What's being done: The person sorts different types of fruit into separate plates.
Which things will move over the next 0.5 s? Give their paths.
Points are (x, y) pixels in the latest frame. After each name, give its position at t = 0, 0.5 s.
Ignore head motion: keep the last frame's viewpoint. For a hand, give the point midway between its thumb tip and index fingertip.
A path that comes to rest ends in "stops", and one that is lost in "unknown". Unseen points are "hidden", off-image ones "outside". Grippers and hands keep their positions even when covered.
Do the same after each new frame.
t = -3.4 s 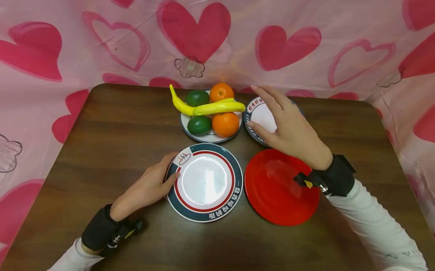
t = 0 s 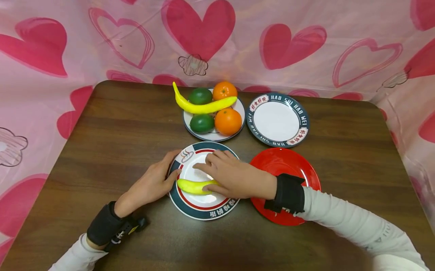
right hand: (197, 179) (200, 107)

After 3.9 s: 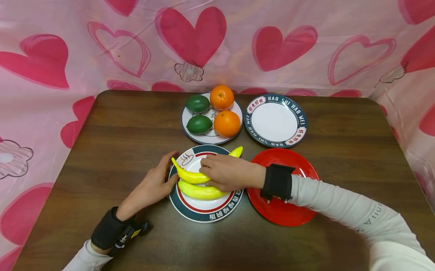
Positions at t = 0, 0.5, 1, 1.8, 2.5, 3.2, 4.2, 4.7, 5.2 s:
orange: (227, 124) (227, 124) (227, 124) (227, 124) (227, 124) (232, 122) (269, 133) (305, 179) (300, 191)
left hand: (174, 166) (175, 168) (175, 168) (174, 163) (216, 117) (238, 123) (278, 137) (311, 193) (308, 205)
right hand: (201, 182) (205, 174) (307, 157) (306, 181) (306, 182) (307, 182) (308, 181) (311, 187) (311, 188)

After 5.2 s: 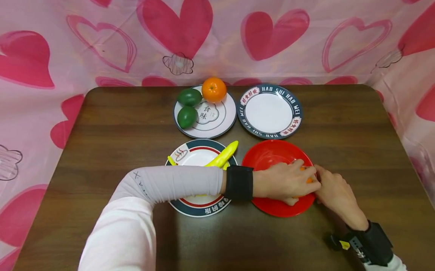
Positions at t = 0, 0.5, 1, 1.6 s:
left hand: (305, 197) (306, 203) (277, 131) (231, 84)

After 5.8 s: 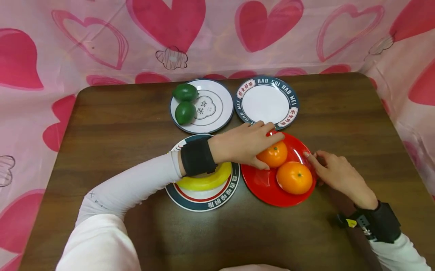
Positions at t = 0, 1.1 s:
left hand: (274, 155) (218, 118)
right hand: (307, 161) (289, 99)

